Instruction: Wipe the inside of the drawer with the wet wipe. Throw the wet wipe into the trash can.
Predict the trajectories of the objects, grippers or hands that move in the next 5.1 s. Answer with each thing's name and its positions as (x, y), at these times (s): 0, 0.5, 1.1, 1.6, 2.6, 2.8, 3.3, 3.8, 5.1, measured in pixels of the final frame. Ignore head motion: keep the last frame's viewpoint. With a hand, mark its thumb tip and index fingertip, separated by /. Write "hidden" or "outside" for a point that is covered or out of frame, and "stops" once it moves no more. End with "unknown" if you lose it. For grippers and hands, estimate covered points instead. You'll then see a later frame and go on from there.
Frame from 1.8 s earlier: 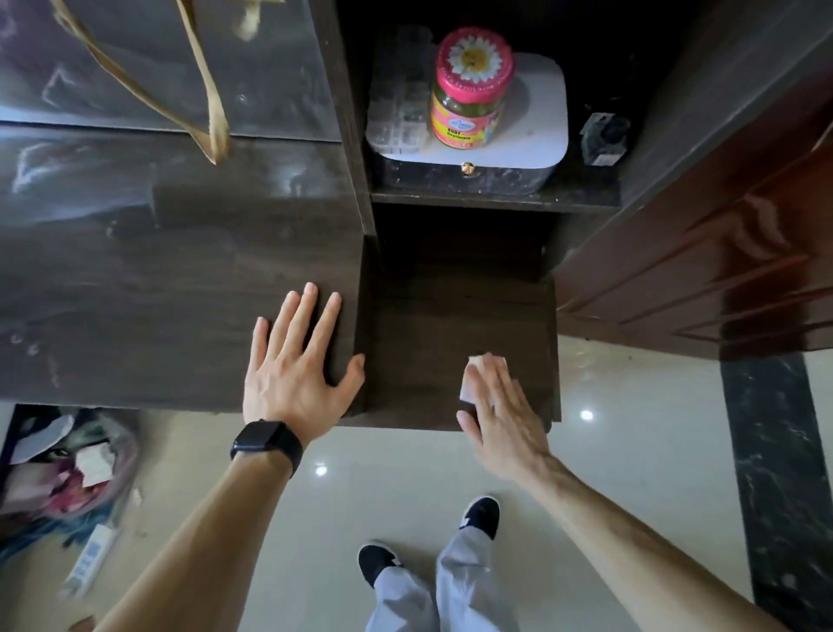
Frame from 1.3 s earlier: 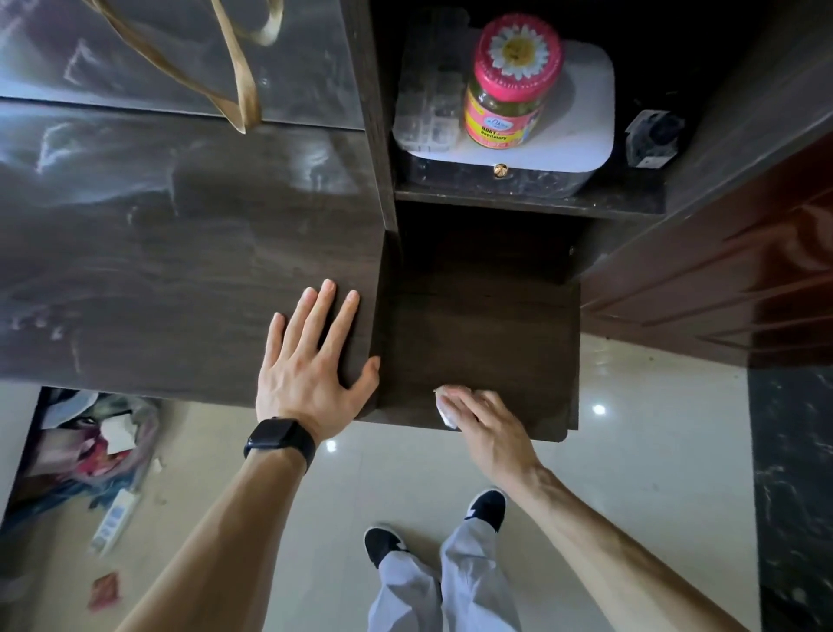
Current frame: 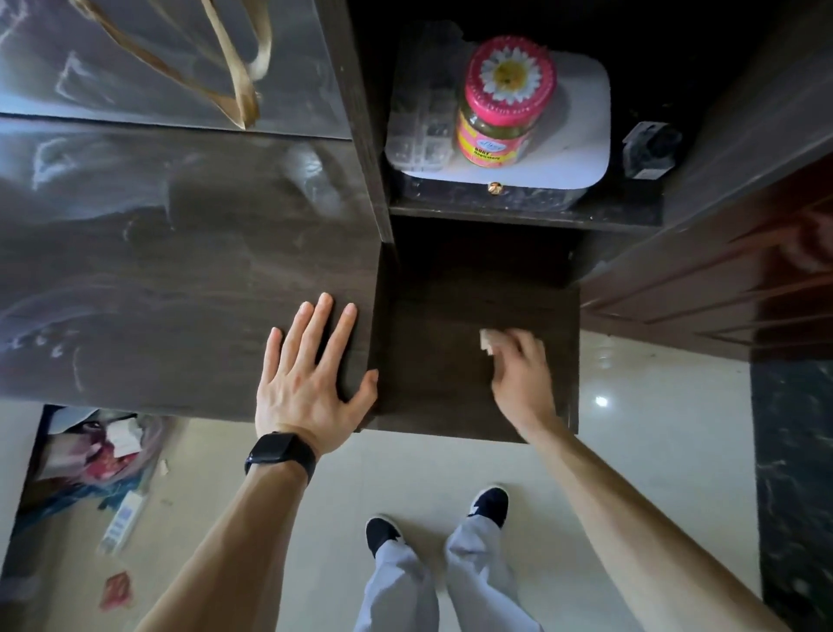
white wet wipe: (488, 341) (539, 395) (467, 563) (562, 504) (451, 502) (449, 595) outside hidden hidden
left hand: (367, 369)/(342, 304) (367, 370)/(341, 308) (375, 383)/(360, 330) (371, 398)/(378, 347) (372, 412)/(379, 358) (371, 407)/(381, 358) outside outside unknown
right hand: (506, 361)/(492, 336) (554, 417)/(538, 393) (487, 582)/(465, 559) (586, 520)/(566, 500) (465, 513)/(452, 510) (464, 611)/(444, 599) outside unknown

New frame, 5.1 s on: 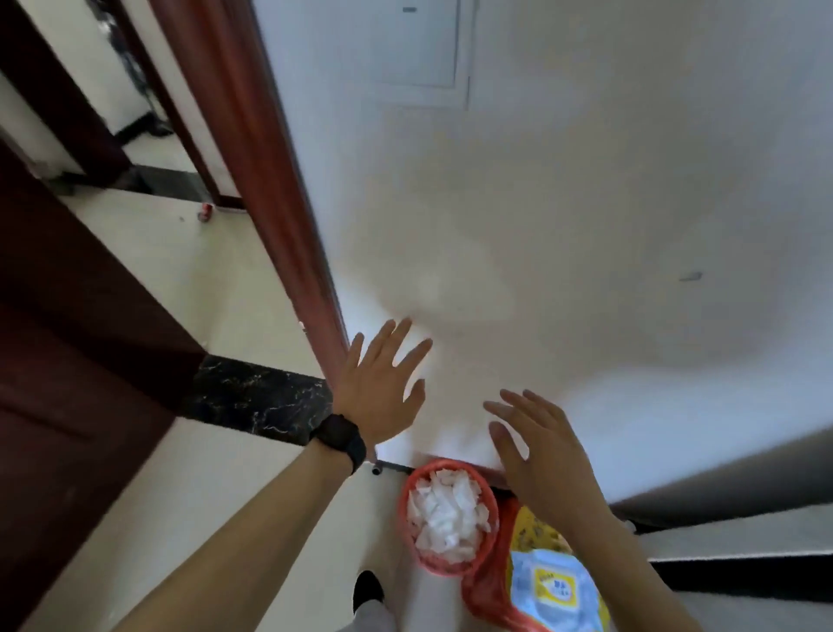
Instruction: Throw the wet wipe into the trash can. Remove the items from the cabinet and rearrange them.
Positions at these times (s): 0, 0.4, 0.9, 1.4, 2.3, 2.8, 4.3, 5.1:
left hand: (419, 380)/(425, 337) outside unknown
right hand: (495, 428)/(485, 408) (81, 554)/(69, 507) unknown

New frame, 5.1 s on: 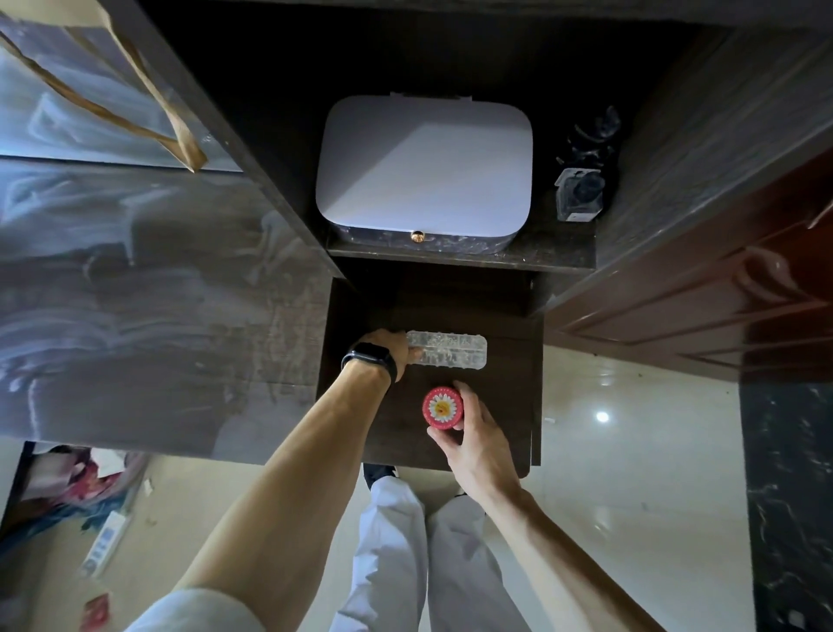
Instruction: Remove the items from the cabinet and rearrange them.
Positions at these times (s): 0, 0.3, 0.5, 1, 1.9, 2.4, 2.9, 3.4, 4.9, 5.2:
white-lidded storage box: (424, 169) (424, 169) (424, 169) (426, 178) (327, 427) outside outside (32, 206) stops
small square ink bottle: (579, 194) (579, 194) (579, 194) (579, 194) (579, 194) (579, 194) hidden hidden (578, 192) (569, 290)
left hand: (418, 345)/(396, 341) (414, 348)/(393, 360) (379, 361)/(361, 323) (231, 193)/outside (206, 490)/(236, 447) outside outside outside (408, 325)/(415, 245) (476, 267)/(473, 196)
right hand: (428, 431)/(455, 384) (457, 436)/(482, 381) (502, 379)/(529, 336) (493, 187)/(522, 217) (422, 466)/(433, 431) (146, 382)/(194, 356) (109, 358)/(161, 286) (111, 358)/(153, 282) (539, 215)/(598, 188) (554, 293)/(594, 274)

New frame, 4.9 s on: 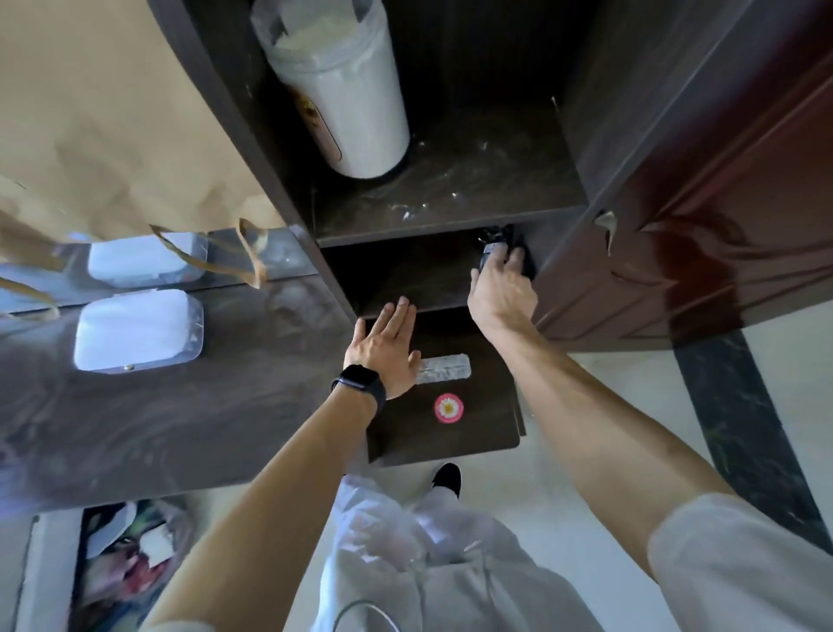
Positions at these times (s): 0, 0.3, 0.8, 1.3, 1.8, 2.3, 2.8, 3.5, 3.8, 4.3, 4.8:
small square ink bottle: (495, 254) (502, 309) (566, 399) (495, 403) (322, 378) (307, 345) (310, 328) (316, 271) (312, 271) (320, 278) (320, 278)
dark round ink bottle: (496, 235) (496, 235) (497, 238) (431, 361) (239, 379) (255, 354) (270, 320) (290, 275) (288, 275) (294, 285) (294, 285)
left hand: (418, 350)/(411, 302) (449, 308)/(438, 269) (505, 250)/(466, 219) (442, 378)/(423, 339) (268, 390)/(244, 370) (267, 385)/(246, 349) (285, 383)/(278, 334) (293, 338)/(293, 284) (296, 339)/(292, 283) (292, 386)/(290, 350) (430, 290)/(412, 200)
right hand: (476, 271)/(504, 250) (494, 313)/(512, 298) (553, 404)/(586, 381) (487, 408)/(504, 376) (318, 389)/(323, 365) (305, 370)/(327, 337) (316, 387)/(318, 335) (313, 337)/(316, 278) (320, 339)/(318, 281) (355, 367)/(348, 344) (477, 270)/(498, 194)

